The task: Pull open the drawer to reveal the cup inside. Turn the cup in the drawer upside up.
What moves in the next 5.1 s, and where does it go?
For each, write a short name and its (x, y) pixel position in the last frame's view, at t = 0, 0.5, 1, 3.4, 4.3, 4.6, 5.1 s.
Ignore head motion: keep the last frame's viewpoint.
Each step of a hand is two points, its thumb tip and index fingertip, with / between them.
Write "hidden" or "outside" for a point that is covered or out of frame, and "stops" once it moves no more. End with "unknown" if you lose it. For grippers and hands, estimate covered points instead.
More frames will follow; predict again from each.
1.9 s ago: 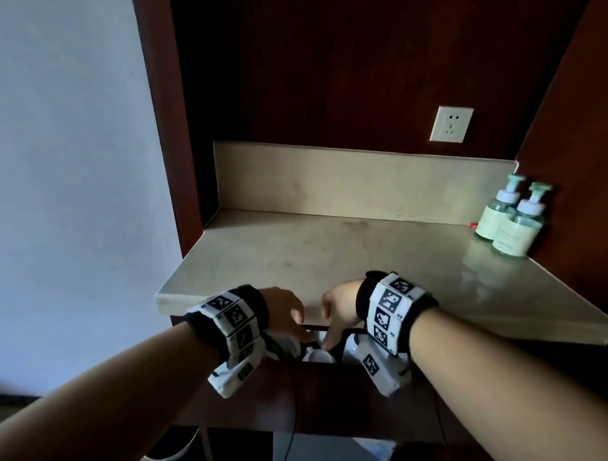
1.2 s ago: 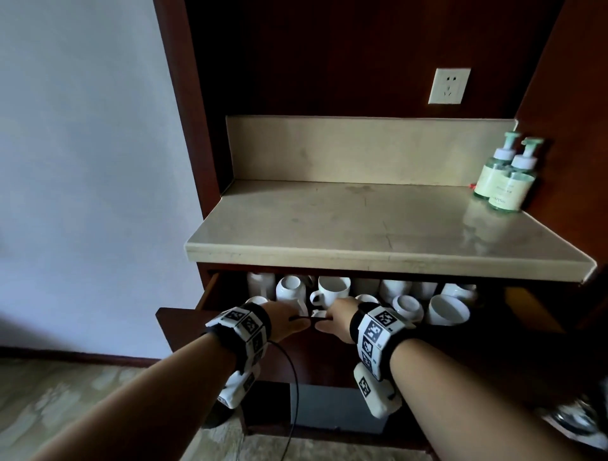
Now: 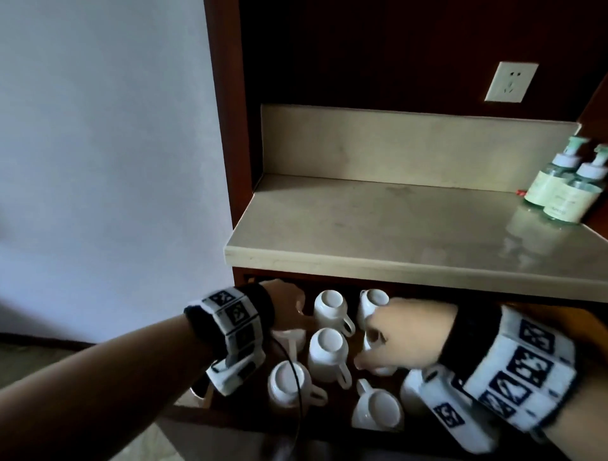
white cup: (288, 340) (296, 330) (296, 321) (281, 306) stops
white cup: (291, 385) (291, 385) (291, 385) (295, 378) (269, 360) (262, 364) (264, 375)
left hand: (319, 322)/(294, 317) (293, 332)/(296, 311) (291, 333)/(302, 302) (287, 386)/(315, 354) (248, 304)/(256, 290) (250, 312)/(256, 300) (273, 312)/(280, 301)
right hand: (355, 359)/(390, 357) (308, 328)/(333, 316) (317, 322)/(338, 321) (312, 314)/(318, 302) (273, 382)/(269, 333) (268, 391)/(264, 347) (267, 409)/(260, 349)

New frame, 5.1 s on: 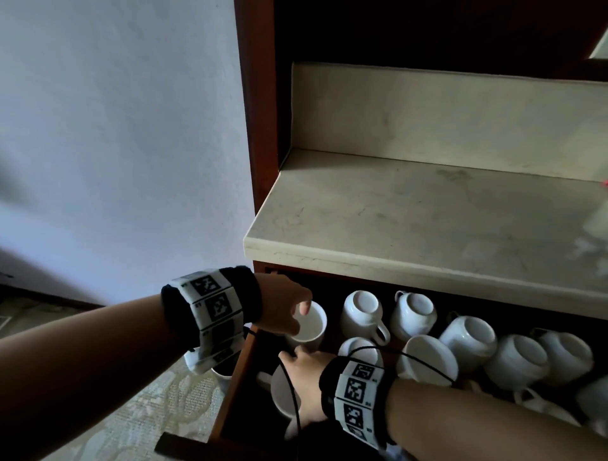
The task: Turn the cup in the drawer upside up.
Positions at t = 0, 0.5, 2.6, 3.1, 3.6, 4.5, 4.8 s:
white cup: (360, 351) (371, 373) hidden (363, 396) stops
white cup: (362, 315) (362, 315) hidden (374, 326) (377, 334) (386, 322) (360, 326)
left hand: (302, 324)/(309, 308) (355, 373)/(382, 341) unknown
right hand: (290, 434)/(283, 357) (404, 351)/(408, 319) unknown

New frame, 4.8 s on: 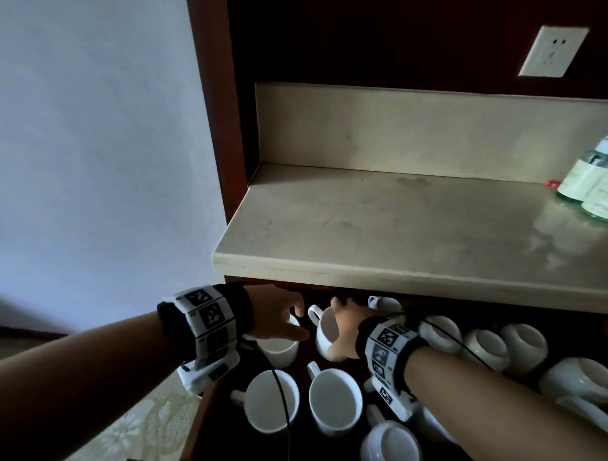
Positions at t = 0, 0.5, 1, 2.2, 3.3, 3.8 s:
white cup: (330, 333) (326, 333) hidden (377, 333) stops
white cup: (411, 361) (415, 367) (418, 372) (428, 350) (427, 367) (439, 367)
white cup: (390, 443) (390, 443) (390, 443) (390, 443) (390, 443) outside
left hand: (309, 331)/(304, 310) (321, 348)/(316, 327) (396, 387)/(423, 345) (431, 332)/(405, 337) (413, 388)/(420, 332) outside/(411, 438)
right hand: (335, 351)/(334, 305) (323, 360)/(333, 311) (427, 352)/(440, 341) (403, 376)/(405, 304) (438, 401)/(438, 369) (443, 387)/(447, 359)

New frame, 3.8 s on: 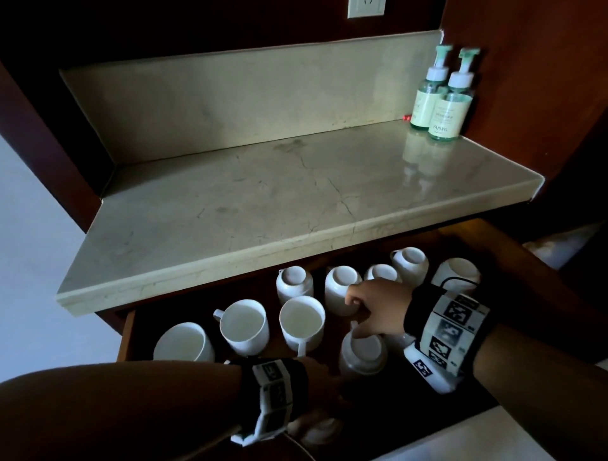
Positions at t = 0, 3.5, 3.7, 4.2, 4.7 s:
white cup: (316, 426) (313, 393) stops
white cup: (295, 284) (309, 287) stops
left hand: (335, 410)/(335, 387) (322, 306)/(314, 263) (324, 301)/(313, 264) (326, 299)/(304, 262) (330, 293)/(298, 272)
right hand: (345, 333)/(346, 306) (326, 347)/(331, 333) (332, 309)/(328, 297) (317, 306)/(306, 273) (319, 314)/(310, 278)

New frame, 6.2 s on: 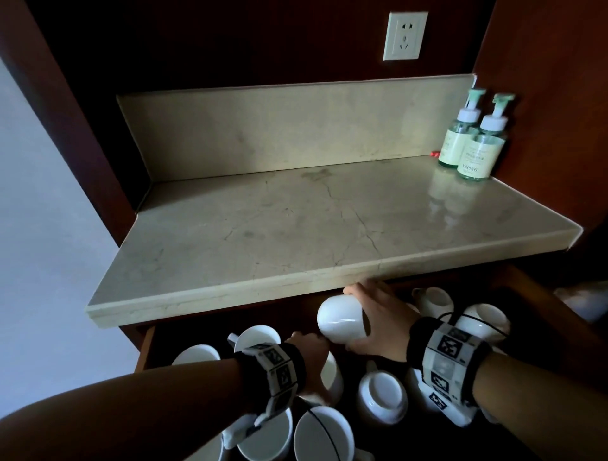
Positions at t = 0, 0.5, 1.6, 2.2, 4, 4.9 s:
white cup: (325, 378) (326, 379) (341, 375) (342, 374) (330, 360) (330, 360)
white cup: (343, 318) (323, 327) (324, 322) stops
white cup: (382, 396) (382, 396) (382, 396) (366, 391) (398, 389) (382, 391)
white cup: (422, 388) (422, 388) (422, 388) hidden (432, 382) (468, 307)
left hand: (326, 397)/(314, 353) (329, 394)/(313, 349) (344, 398)/(338, 340) (349, 402)/(343, 342) (392, 419)/(394, 356) (490, 323)/(442, 278)
right hand: (343, 345)/(341, 289) (335, 341)/(317, 307) (372, 365)/(368, 348) (370, 413)/(365, 378) (443, 395)/(408, 352) (496, 337)/(473, 276)

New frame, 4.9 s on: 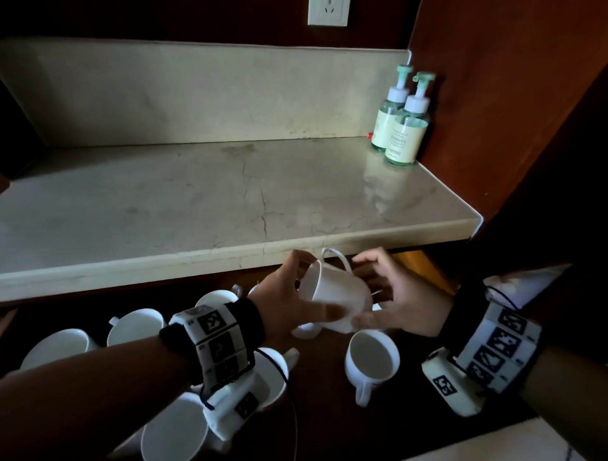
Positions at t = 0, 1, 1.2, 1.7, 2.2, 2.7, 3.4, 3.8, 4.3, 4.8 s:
white cup: (334, 296) (331, 365) (330, 367) (327, 374) (318, 371) stops
white cup: hidden (380, 311) (380, 310) (390, 294) (412, 271) (401, 291) (415, 298) (403, 306) stops
white cup: (341, 290) (341, 290) (341, 290) (341, 290) (341, 290) (341, 290) (341, 290) (350, 298) (361, 305) (391, 266)
left hand: (346, 313)/(321, 264) (313, 391)/(338, 315) (310, 397)/(337, 325) (335, 400)/(344, 325) (416, 302)/(388, 250) (412, 311)/(385, 264) (428, 330)/(403, 289) (356, 298)/(354, 268) (349, 318)/(368, 289) (396, 304)/(375, 248)
right hand: (350, 327)/(350, 264) (362, 317)/(377, 282) (363, 329)/(372, 278) (382, 298)/(395, 272) (410, 251)/(400, 266) (421, 267)/(430, 265) (414, 273)/(423, 270) (380, 269)/(388, 265) (396, 284)/(398, 276) (399, 289)/(383, 243)

